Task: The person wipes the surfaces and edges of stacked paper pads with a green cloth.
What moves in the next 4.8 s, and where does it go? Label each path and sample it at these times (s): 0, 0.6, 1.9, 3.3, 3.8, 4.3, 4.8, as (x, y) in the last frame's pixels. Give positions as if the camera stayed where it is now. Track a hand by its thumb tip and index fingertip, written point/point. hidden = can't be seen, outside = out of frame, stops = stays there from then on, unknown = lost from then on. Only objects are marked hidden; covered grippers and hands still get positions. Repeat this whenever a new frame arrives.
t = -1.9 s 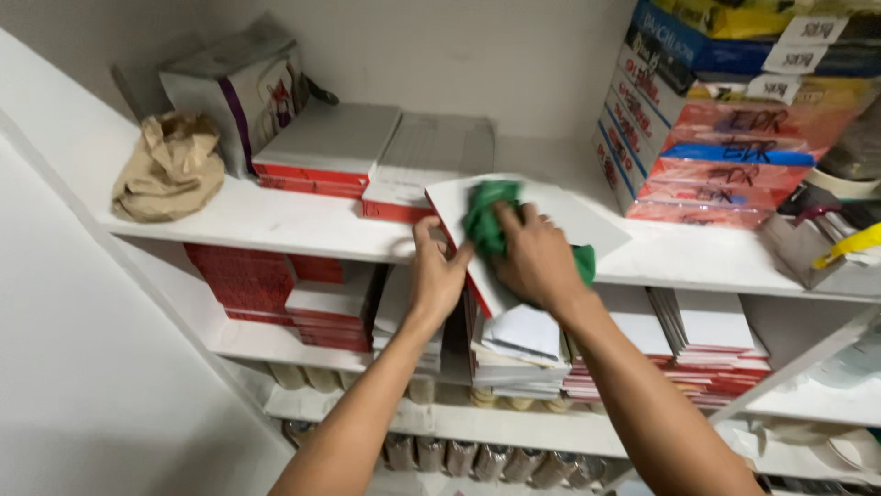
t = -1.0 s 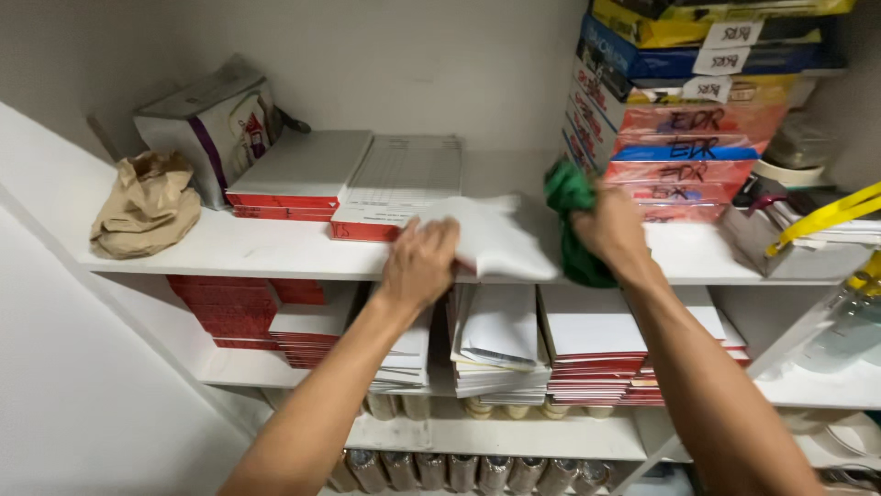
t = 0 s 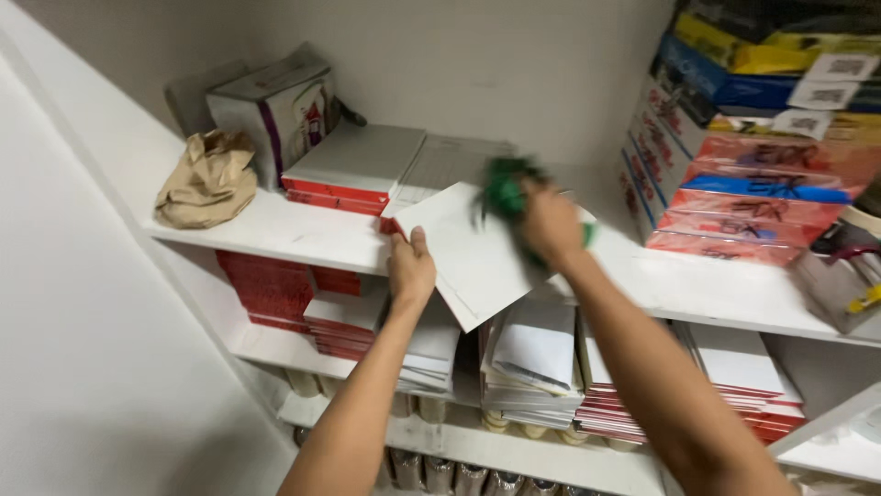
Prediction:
green cloth: (512, 196) (525, 192) (583, 226) (545, 208) (544, 210) (544, 208) (545, 226)
paper pad with red spine: (485, 248) (479, 252) (476, 225) (342, 148) stops
left hand: (418, 234)/(409, 241) (432, 250)/(401, 246) (462, 218)/(401, 178) (358, 190)/(372, 173) (359, 187)/(374, 176) (357, 196)/(364, 183) (336, 190)/(296, 159)
right hand: (518, 227)/(514, 191) (522, 219)/(521, 179) (580, 249)/(594, 210) (539, 235)/(570, 204) (538, 235)/(570, 202) (540, 236)/(570, 202) (425, 212)/(425, 179)

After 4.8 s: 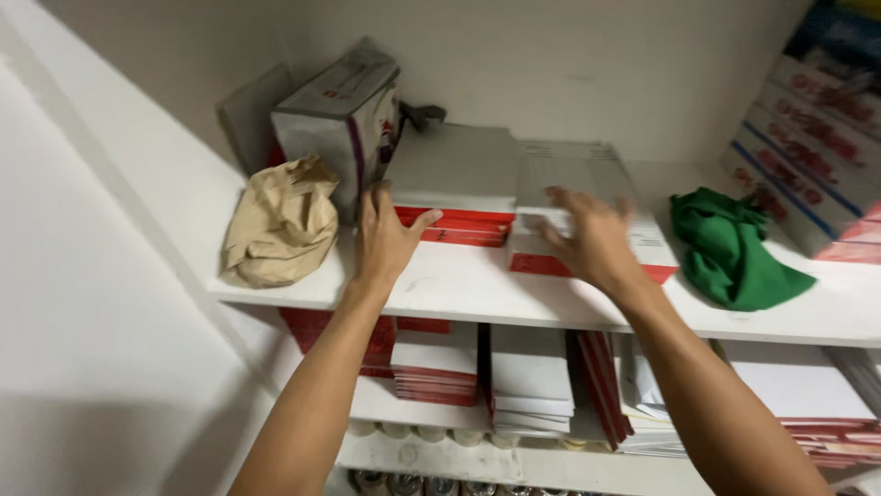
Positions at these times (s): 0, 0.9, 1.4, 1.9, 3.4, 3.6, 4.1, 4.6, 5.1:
green cloth: (732, 251) (732, 251) (718, 241) (746, 236) outside outside outside outside outside
left hand: (442, 217)/(388, 182) (413, 213)/(377, 190) (411, 227)/(370, 198) outside outside outside outside outside outside
right hand: (555, 236)/(554, 198) (586, 226)/(597, 195) (679, 261)/(729, 235) (707, 240)/(742, 212) outside outside outside outside (560, 495)/(551, 414)

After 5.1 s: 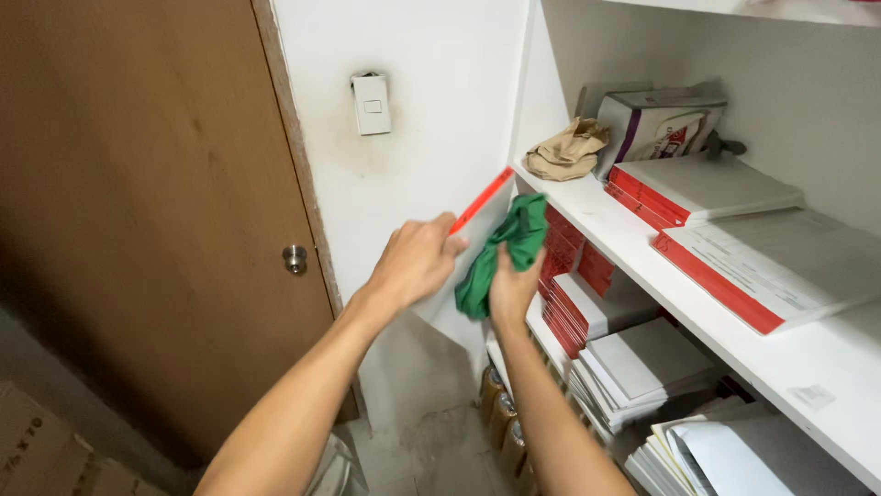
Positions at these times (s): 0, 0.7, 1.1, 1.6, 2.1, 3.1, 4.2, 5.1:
green cloth: (504, 251) (500, 268) (608, 306) outside outside (847, 335) outside outside
paper pad with red spine: (468, 255) (473, 173) (575, 154) (838, 287) (801, 379) (818, 377) outside (755, 314)
left hand: (459, 252)/(452, 250) (461, 165)/(458, 162) (540, 138)/(536, 140) (733, 222)/(736, 224) (748, 317)/(746, 321) (705, 315)/(741, 310) (821, 259)/(799, 257) (698, 255)/(705, 256)
right hand: (498, 254)/(528, 241) (502, 261)/(510, 256) (614, 305)/(615, 293) outside outside (814, 372)/(855, 333) outside (841, 340)/outside

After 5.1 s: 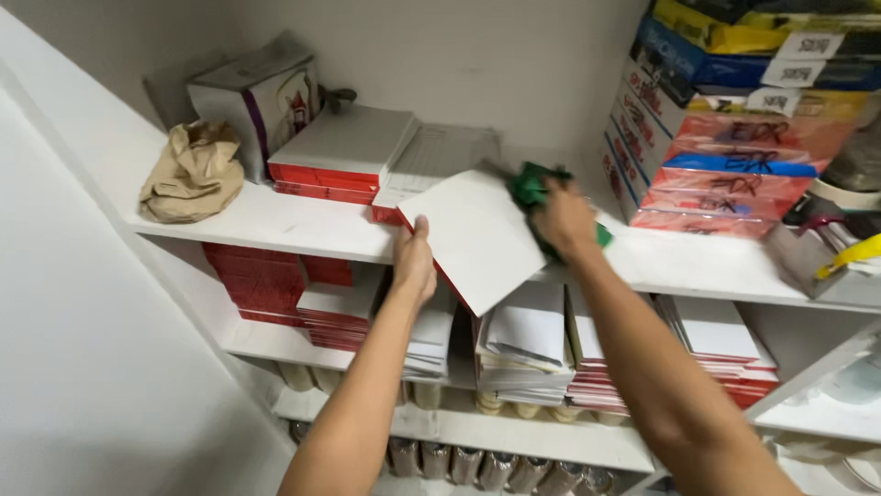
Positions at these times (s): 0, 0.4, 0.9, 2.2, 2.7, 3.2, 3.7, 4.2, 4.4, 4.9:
green cloth: (542, 196) (475, 188) (429, 209) (450, 154) (471, 178) (501, 158) (497, 156) (498, 161) (491, 156) (518, 168)
paper pad with red spine: (485, 237) (490, 252) (502, 240) (419, 80) (334, 148) (338, 140) (334, 134) (330, 133) (336, 134) (342, 139)
left hand: (424, 219)/(420, 214) (421, 227)/(419, 225) (386, 214)/(421, 214) (392, 99)/(431, 73) (339, 179)/(368, 175) (346, 182)/(370, 174) (360, 185)/(372, 166) (351, 178)/(359, 162) (328, 181)/(315, 151) (314, 171)/(291, 148)
right hand: (525, 219)/(533, 187) (468, 231)/(467, 197) (436, 257)/(416, 212) (412, 135)/(437, 129) (442, 161)/(462, 145) (483, 169)/(503, 144) (477, 173)/(496, 145) (481, 175)/(504, 142) (460, 170)/(498, 134) (393, 131)/(415, 124)

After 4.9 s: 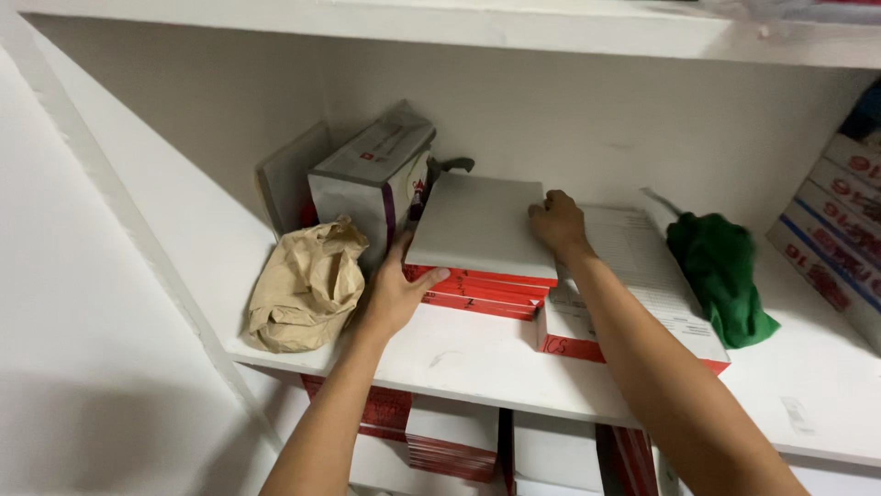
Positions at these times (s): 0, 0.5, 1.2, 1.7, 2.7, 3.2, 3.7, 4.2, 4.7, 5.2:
green cloth: (720, 273) (720, 273) (720, 273) (720, 273) (729, 281) (636, 416) outside outside outside outside
left hand: (458, 274)/(418, 237) (453, 274)/(417, 238) (455, 277)/(420, 239) (455, 288)/(421, 238) (439, 313)/(395, 285) outside outside outside outside outside
right hand: (534, 213)/(552, 201) (530, 213)/(551, 203) (540, 195)/(565, 196) (542, 211)/(559, 218) (703, 277)/(756, 243) (649, 441)/(642, 369) outside outside outside outside

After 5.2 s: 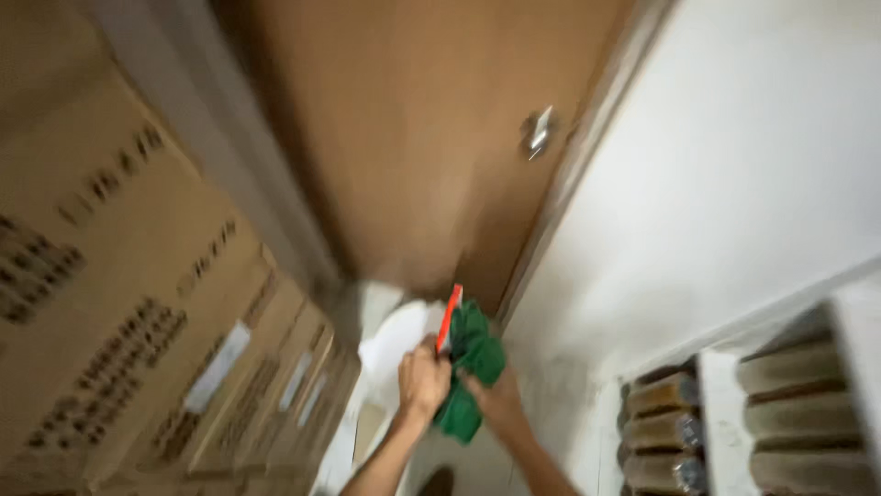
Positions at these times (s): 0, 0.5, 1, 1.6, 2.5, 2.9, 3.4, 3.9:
green cloth: (468, 369) (806, 338) outside hidden hidden hidden hidden hidden
paper pad with red spine: (452, 328) (776, 287) outside hidden hidden hidden hidden hidden
left hand: (444, 362)/(445, 356) (755, 378)/(725, 327) unknown
right hand: (466, 373)/(478, 353) (753, 369)/(846, 338) outside unknown

